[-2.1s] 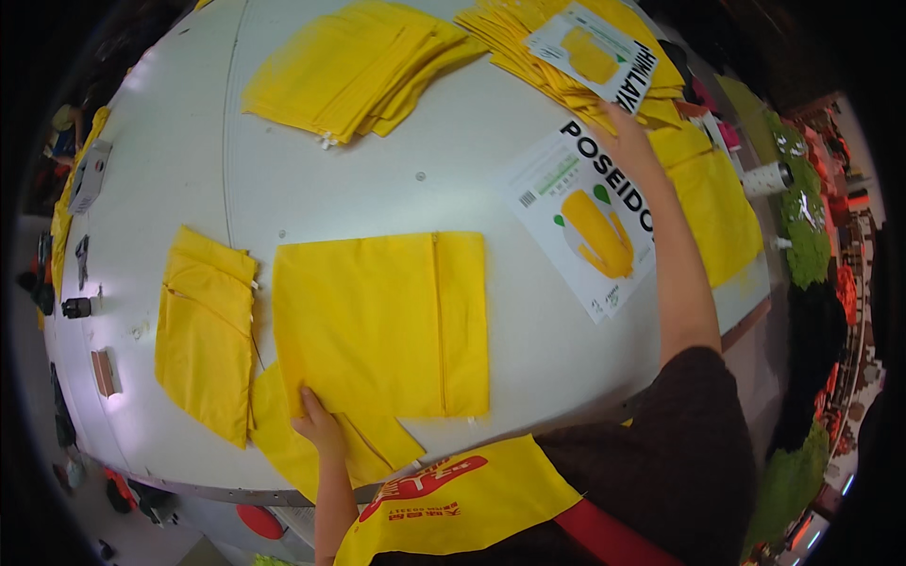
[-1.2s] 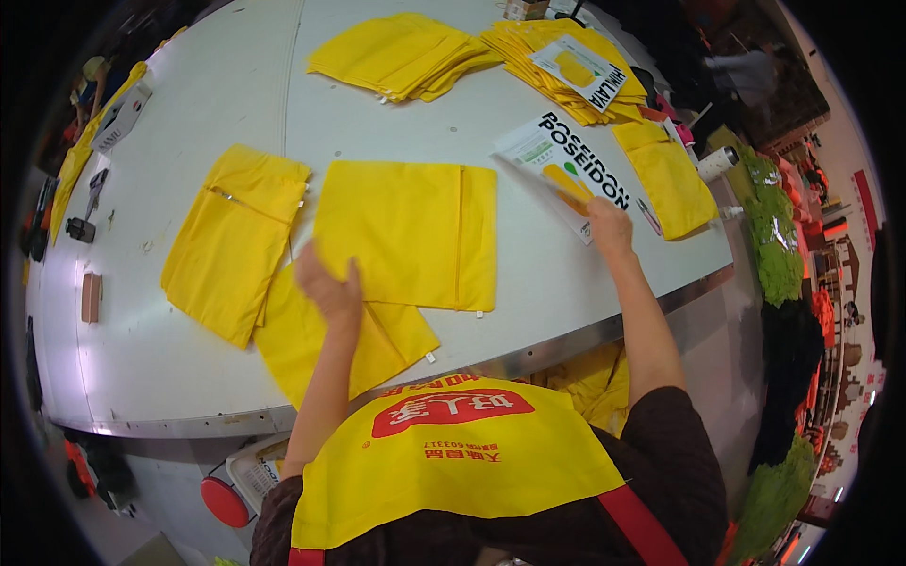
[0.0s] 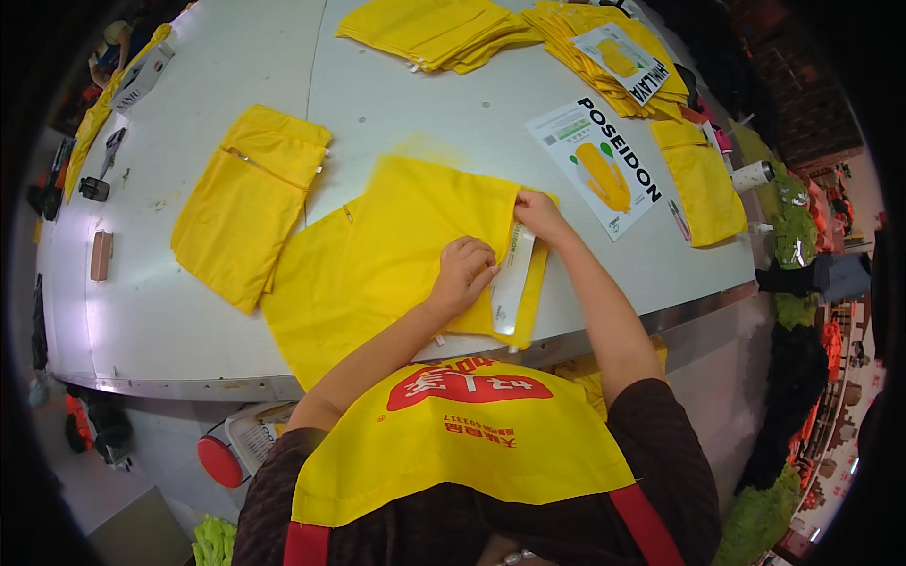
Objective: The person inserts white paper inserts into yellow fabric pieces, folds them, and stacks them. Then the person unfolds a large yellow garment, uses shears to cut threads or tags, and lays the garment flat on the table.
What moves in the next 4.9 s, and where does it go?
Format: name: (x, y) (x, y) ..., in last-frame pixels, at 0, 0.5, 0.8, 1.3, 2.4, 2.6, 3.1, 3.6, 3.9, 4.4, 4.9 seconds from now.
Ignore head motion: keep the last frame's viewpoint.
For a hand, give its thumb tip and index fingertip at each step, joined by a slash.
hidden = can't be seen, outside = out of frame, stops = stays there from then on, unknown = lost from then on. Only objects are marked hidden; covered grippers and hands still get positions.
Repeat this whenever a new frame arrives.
yellow zippered fabric pouch: (442, 248) (441, 251) (431, 245) (435, 245) (239, 226) (238, 222) (229, 228) stops
yellow zippered fabric pouch: (323, 300) (323, 300) (323, 300) (323, 300) (323, 300) (323, 300) (355, 290) (384, 286) (384, 284) (370, 280) (379, 277)
white POSEIDON paper insert: (512, 279) (511, 274) (495, 245) (505, 238) hidden hidden hidden hidden hidden hidden hidden
white POSEIDON paper insert: (596, 167) (596, 167) (596, 167) (596, 167) (596, 167) (596, 157) (590, 140) (521, 287) (525, 302) (483, 296) (464, 289)
left hand: (493, 269)/(488, 264) (497, 268)/(491, 263) (482, 257)/(480, 242) (503, 289)/(499, 244) (210, 249)/(220, 235) (217, 263)/(227, 256) (402, 271)/(372, 250) (425, 272)/(420, 268) (418, 267)/(414, 269) (410, 255)/(405, 257) (428, 265)/(423, 265)
right hand: (509, 207)/(508, 207) (513, 254)/(508, 256) (499, 256)/(491, 249) (535, 230)/(536, 224) (584, 220)/(604, 197) (601, 223)/(613, 209) (628, 213)/(630, 203) (602, 287)/(593, 276) (599, 284)/(591, 278) (525, 244)/(521, 244) (469, 233)/(468, 233)

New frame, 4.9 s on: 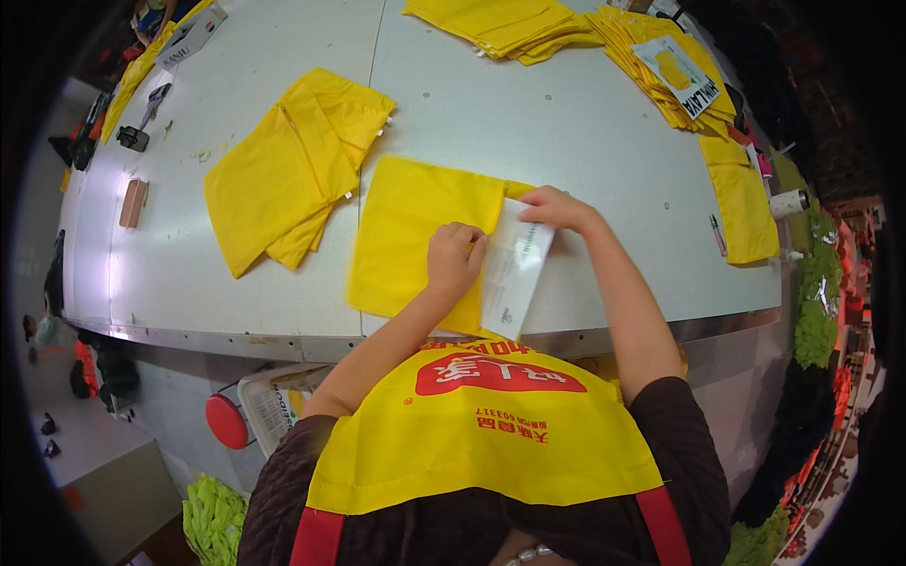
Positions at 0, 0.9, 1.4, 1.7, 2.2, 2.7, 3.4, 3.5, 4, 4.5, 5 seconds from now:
yellow zippered fabric pouch: (278, 181) (278, 181) (278, 181) (278, 181) (278, 181) (278, 181) (278, 181) (278, 181) (278, 181) (221, 206) hidden
yellow zippered fabric pouch: (432, 246) (419, 248) (417, 246) (418, 246) (420, 244) (425, 248) (454, 238) (485, 203) (234, 141) (292, 147) hidden
white POSEIDON paper insert: (515, 269) (498, 262) (486, 256) (480, 253) (492, 227) (492, 227) hidden hidden hidden hidden hidden
stack of yellow fabric pouches: (344, 120) (344, 120) (344, 120) (344, 120) (344, 120) (344, 120) (344, 120) (344, 120) (294, 143) (247, 170) (175, 174)
left hand: (483, 240)/(478, 240) (469, 240)/(463, 241) (459, 239)/(459, 226) (472, 246)/(469, 219) (484, 268)/(488, 233) (492, 250)/(497, 220) (348, 283)/(320, 274) (344, 283)/(323, 274) (364, 282)/(361, 269) (318, 204)/(306, 170) (189, 203)/(178, 185)
right hand: (525, 216)/(522, 217) (496, 206)/(490, 206) (502, 217)/(486, 217) (494, 266)/(488, 258) (517, 228)/(527, 216) (524, 219)/(525, 219) (517, 227)/(523, 219) (534, 176)/(547, 163) (297, 58)/(292, 37) (408, 126)/(423, 117) (385, 302)/(387, 289)

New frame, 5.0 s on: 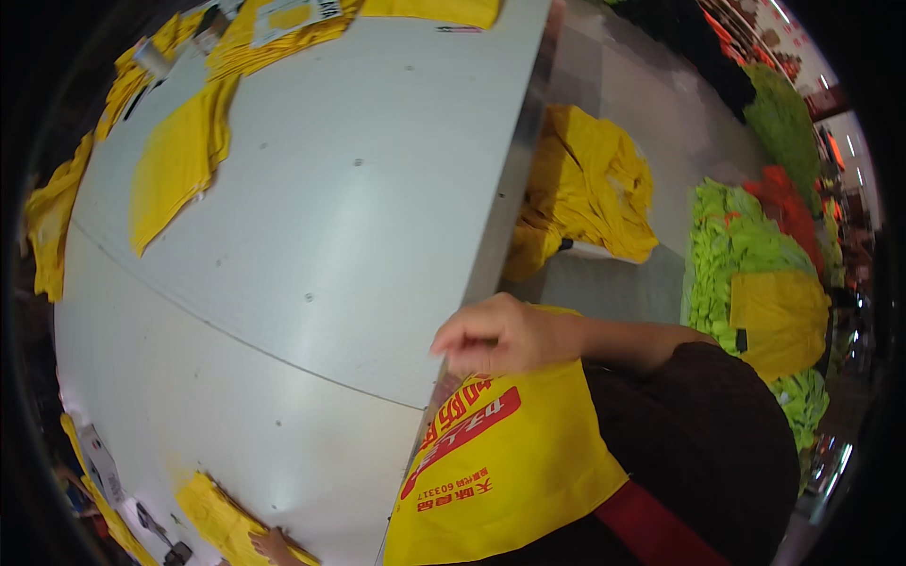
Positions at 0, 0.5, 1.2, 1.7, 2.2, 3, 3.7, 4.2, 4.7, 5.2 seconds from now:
stack of yellow fabric pouches: (238, 526) (270, 542) stops
large yellow hooded raincoat: (602, 181) (602, 181) (587, 169) (597, 178) (652, 165) (646, 263) (676, 220) (537, 317) (481, 228) (406, 233)
left hand: (272, 522)/(249, 527) (419, 333)/(392, 315) (448, 281)/(418, 271) (491, 251)/(473, 240) (510, 250)/(481, 231) (752, 275)/(725, 245) outside (503, 497)/(495, 470) outside (405, 361)/(368, 385)
right hand: (469, 337)/(455, 331) (673, 203)/(664, 181) (620, 225)/(618, 226) (614, 252)/(616, 252) (702, 165)/(698, 169) (691, 192)/(667, 187) (726, 8)/outside (647, 188)/(611, 178) outside (462, 79)/(453, 92)

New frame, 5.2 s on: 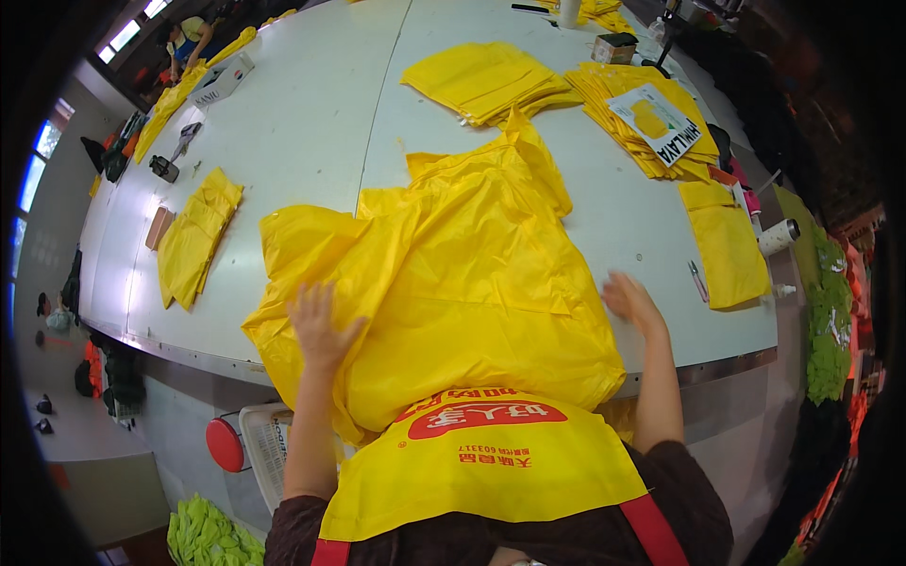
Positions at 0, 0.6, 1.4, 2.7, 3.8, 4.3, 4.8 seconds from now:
large yellow hooded raincoat: (446, 283) (426, 297) (435, 274) (413, 296) (437, 296) (434, 296) (421, 306)
left hand: (344, 310)/(319, 285) (368, 289)/(355, 270) (437, 255)/(432, 225) (410, 327)/(413, 321) (355, 263)/(349, 246) (359, 255)/(350, 256) (455, 358)/(467, 344)
right hand: (613, 279)/(604, 278) (590, 389)/(584, 372) (551, 191)/(555, 201) (517, 221)/(525, 200) (518, 312)/(512, 295) (580, 252)/(578, 252) (481, 299)/(483, 260)

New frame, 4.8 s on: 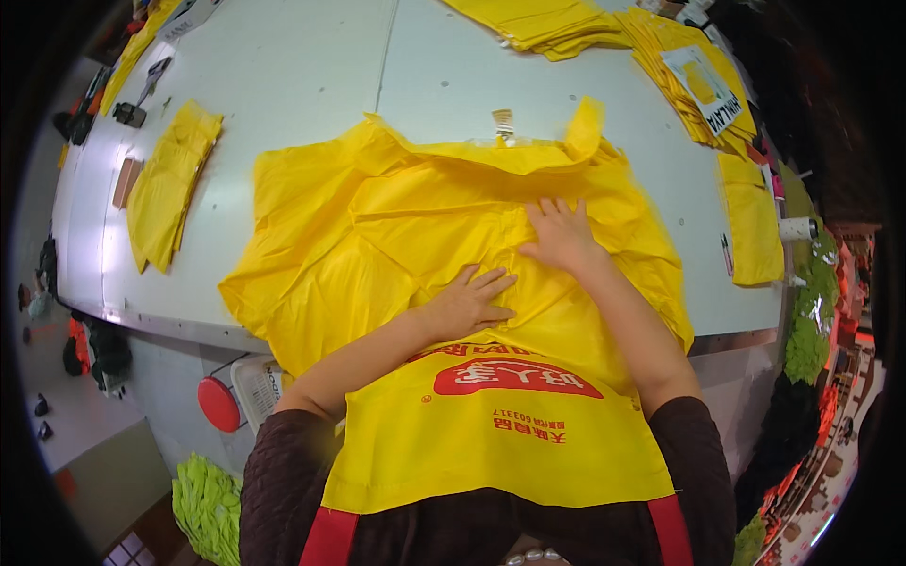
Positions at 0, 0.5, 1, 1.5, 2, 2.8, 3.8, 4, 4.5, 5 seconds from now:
large yellow hooded raincoat: (456, 255) (447, 243) (450, 239) (482, 244) (494, 241) (451, 224) (476, 238) (475, 241) stops
left hand: (496, 318)/(510, 303) (373, 182)/(373, 176) (390, 193)/(388, 180) (360, 175)/(361, 176) (521, 169)/(519, 134) (508, 234)/(508, 202) (487, 218)/(489, 181) (496, 223)/(495, 185) (492, 227)/(486, 187) (478, 284)/(500, 244)
right hand: (523, 251)/(527, 206) (484, 191)/(491, 158) (437, 175)/(436, 164) (540, 159)/(541, 158) (609, 212)/(636, 205) (552, 234)/(536, 210) (551, 201)/(549, 185) (561, 164)/(558, 153) (532, 205)/(544, 174) (510, 250)/(511, 200)

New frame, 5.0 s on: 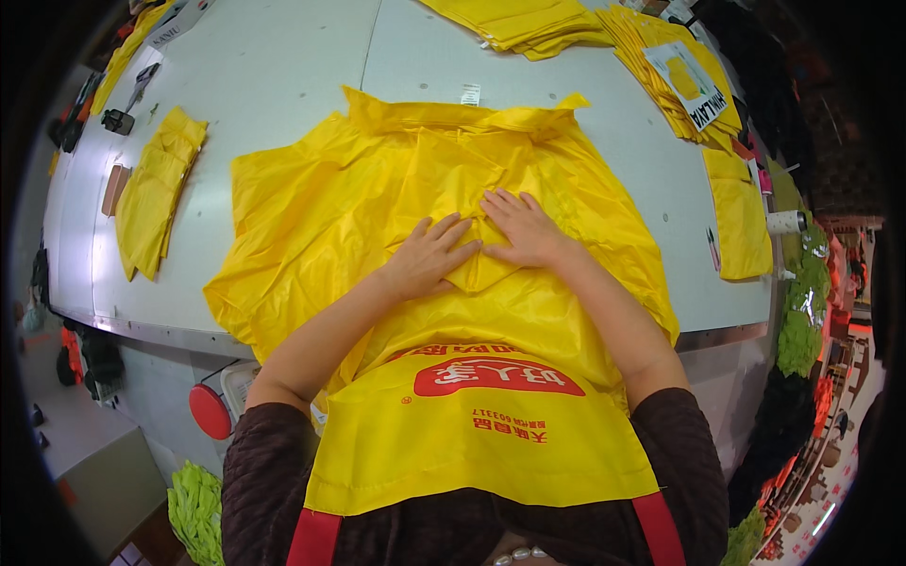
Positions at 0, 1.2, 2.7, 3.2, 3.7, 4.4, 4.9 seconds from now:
small pink thread snips: (713, 249) (713, 249) (551, 164) (524, 163) (514, 164) (565, 159) (629, 193)
left hand: (457, 285)/(477, 244) (480, 203)/(475, 178) (470, 215)/(472, 201) (470, 215)/(472, 201) unknown
right hand: (487, 250)/(487, 200) (496, 207)/(492, 197) (555, 176)/(555, 176) (531, 177)/(542, 186) (523, 176)/(535, 182) (566, 169)/(564, 170) (669, 211)/(677, 204)

